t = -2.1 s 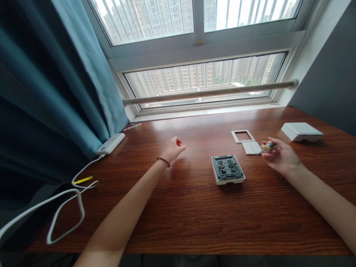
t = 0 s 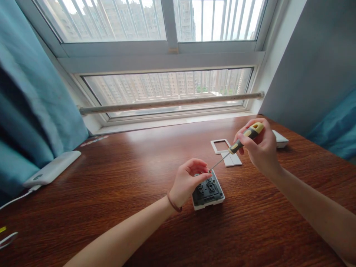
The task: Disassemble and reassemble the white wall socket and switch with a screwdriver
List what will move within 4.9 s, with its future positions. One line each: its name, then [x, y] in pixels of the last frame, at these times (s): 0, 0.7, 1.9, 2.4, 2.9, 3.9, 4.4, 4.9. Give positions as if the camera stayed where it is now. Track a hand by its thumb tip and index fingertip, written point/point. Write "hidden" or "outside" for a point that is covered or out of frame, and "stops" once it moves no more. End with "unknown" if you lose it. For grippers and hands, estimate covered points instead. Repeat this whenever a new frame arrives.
yellow and gray screwdriver: [239, 145] [242, 146] [221, 155] [219, 156] [222, 156] [228, 161] [226, 158] [223, 158]
small metal screw: [209, 171] [209, 171] [217, 179] [218, 181] [222, 180] hidden hidden hidden
left hand: [212, 176]/[207, 168] [211, 174]/[212, 174] [217, 181]/[217, 179] [217, 183]/[215, 180] [218, 187]/[216, 177] [216, 199]/[217, 171] stops
right hand: [239, 135]/[249, 128] [233, 151]/[248, 134] [220, 157]/[217, 143] [217, 161]/[216, 148] [215, 161]/[223, 148] [222, 154]/[224, 146] [224, 158]/[229, 147] [226, 158]/[218, 140]

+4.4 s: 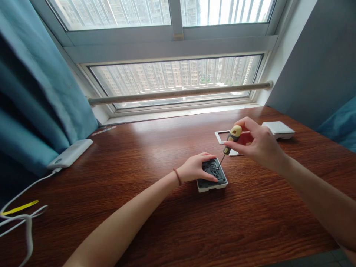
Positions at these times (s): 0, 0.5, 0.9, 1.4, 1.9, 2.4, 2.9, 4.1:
left hand: [218, 183]/[220, 159] [218, 183]/[220, 158] [218, 182]/[219, 166] [218, 182]/[219, 167] [218, 182]/[219, 167] [218, 182]/[219, 168] [218, 183]/[219, 167] [218, 182]/[217, 165]
right hand: [227, 145]/[233, 134] [229, 144]/[222, 127] [229, 143]/[236, 133] [234, 146]/[227, 135] [224, 145]/[226, 134] [223, 144]/[230, 136] [230, 151]/[223, 134] [227, 148]/[225, 134]

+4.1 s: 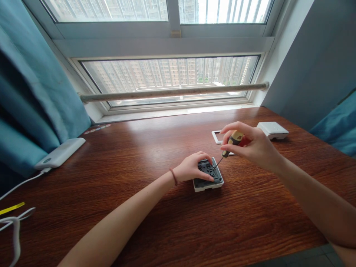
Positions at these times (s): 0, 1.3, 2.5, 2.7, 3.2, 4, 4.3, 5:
right hand: [224, 148]/[221, 134] [226, 144]/[224, 128] [223, 144]/[223, 138] [229, 151]/[220, 142] [217, 153]/[223, 145] [217, 145]/[224, 141] [222, 142]/[218, 125] [224, 152]/[233, 140]

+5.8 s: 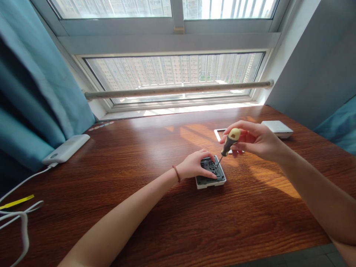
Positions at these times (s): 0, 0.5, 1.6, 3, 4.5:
yellow and gray screwdriver: [228, 145] [229, 149] [228, 143] [262, 144] [255, 144]
left hand: [216, 179]/[216, 163] [217, 179]/[216, 163] [217, 179]/[215, 163] [202, 191]/[197, 157] [203, 189]/[199, 157]
right hand: [232, 148]/[228, 136] [222, 150]/[235, 138] [225, 145]/[229, 134] [254, 131]/[251, 133] [248, 141]/[253, 135]

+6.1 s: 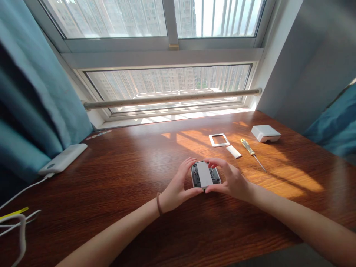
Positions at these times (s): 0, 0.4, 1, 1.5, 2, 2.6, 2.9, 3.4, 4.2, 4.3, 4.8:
left hand: [201, 192]/[198, 162] [201, 193]/[199, 167] [198, 184]/[196, 165] [199, 184]/[197, 165] [199, 185]/[197, 164] [200, 185]/[197, 164] [200, 185]/[198, 165] [200, 184]/[198, 165] stops
right hand: [208, 191]/[209, 162] [203, 195]/[205, 165] [208, 185]/[201, 176] [207, 186]/[201, 175] [208, 184]/[201, 176] [209, 184]/[200, 177] [209, 184]/[201, 178] [208, 185]/[200, 177] [207, 183]/[200, 178] [207, 182]/[200, 178] [211, 178]/[201, 170]

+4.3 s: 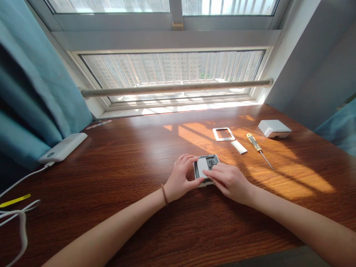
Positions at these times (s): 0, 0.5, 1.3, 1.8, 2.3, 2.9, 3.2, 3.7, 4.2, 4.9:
white switch rocker: [239, 147] [239, 147] [239, 147] [237, 144] [229, 146] [215, 164] [214, 164] stops
left hand: [204, 179]/[201, 160] [204, 177]/[202, 159] [205, 178]/[202, 158] [203, 177]/[202, 159] [203, 182]/[197, 156] [217, 178]/[213, 153] [214, 180]/[213, 154] [213, 180]/[213, 156] [213, 178]/[210, 159] [213, 178]/[209, 159]
right hand: [211, 178]/[203, 174] [215, 174]/[204, 166] [207, 183]/[204, 165] [234, 145]/[235, 138] [228, 147]/[230, 138] [219, 164]/[215, 152] [218, 177]/[213, 154] [217, 179]/[214, 158] [215, 169]/[213, 158] [214, 168]/[213, 157]

